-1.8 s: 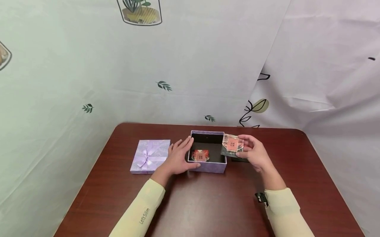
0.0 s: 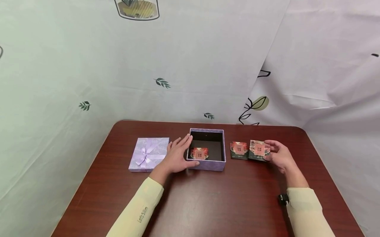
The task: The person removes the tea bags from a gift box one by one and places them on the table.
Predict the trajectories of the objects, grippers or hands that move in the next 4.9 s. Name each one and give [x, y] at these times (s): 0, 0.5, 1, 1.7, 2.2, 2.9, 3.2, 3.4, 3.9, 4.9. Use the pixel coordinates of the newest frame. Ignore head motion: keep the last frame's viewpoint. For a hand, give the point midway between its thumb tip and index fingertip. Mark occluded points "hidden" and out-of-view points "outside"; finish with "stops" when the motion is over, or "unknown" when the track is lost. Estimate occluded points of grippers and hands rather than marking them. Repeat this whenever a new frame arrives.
right hand: [264, 150] [267, 152] [268, 152] [270, 151] [260, 143] [243, 138] [236, 138] [231, 138] [216, 141] [201, 147]

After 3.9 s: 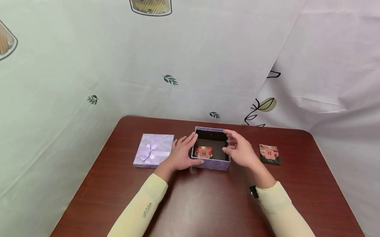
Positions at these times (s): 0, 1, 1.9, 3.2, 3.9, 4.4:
red and black tea bag: [204, 152] [204, 152] [203, 153] [202, 151] [207, 147] [218, 145]
right hand: [222, 141] [206, 146] [205, 147] [202, 148] [208, 144] [219, 143]

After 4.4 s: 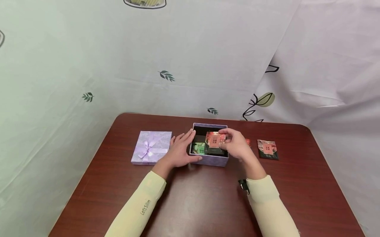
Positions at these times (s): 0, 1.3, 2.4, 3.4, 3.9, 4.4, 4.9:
red and black tea bag: [216, 142] [241, 145] [261, 149] [280, 150] [287, 151] stops
right hand: [217, 140] [246, 143] [267, 146] [288, 148] [295, 149] [298, 149] [295, 148]

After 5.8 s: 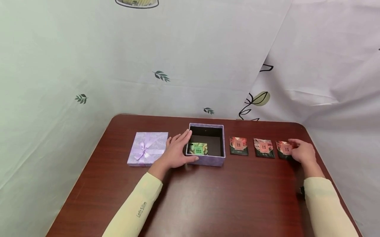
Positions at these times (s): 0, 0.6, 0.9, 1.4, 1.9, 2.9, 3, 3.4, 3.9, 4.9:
right hand: [292, 146] [283, 133] [276, 128] [261, 125] [249, 123] [218, 131] [215, 133] [206, 139] [199, 141] [197, 147]

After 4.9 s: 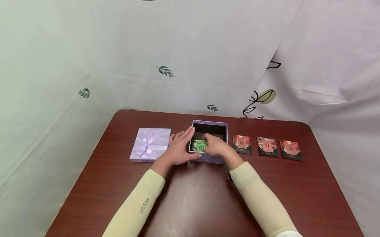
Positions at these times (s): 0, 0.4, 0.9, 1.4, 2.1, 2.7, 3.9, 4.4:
green and black tea bag: [200, 146] [200, 146] [200, 145] [200, 144] [205, 139] [216, 140] [236, 153] [240, 161]
right hand: [200, 145] [199, 145] [199, 145] [198, 145] [204, 137] [215, 139] [238, 152] [243, 160]

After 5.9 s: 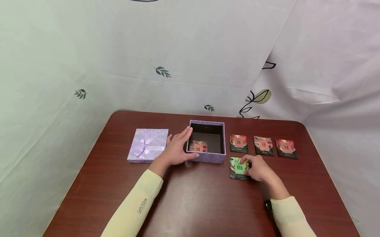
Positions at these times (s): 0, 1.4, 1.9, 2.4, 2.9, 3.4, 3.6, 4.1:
green and black tea bag: [239, 168] [245, 162] stops
right hand: [243, 170] [216, 138] [201, 140] [200, 143] [200, 143] [199, 142] stops

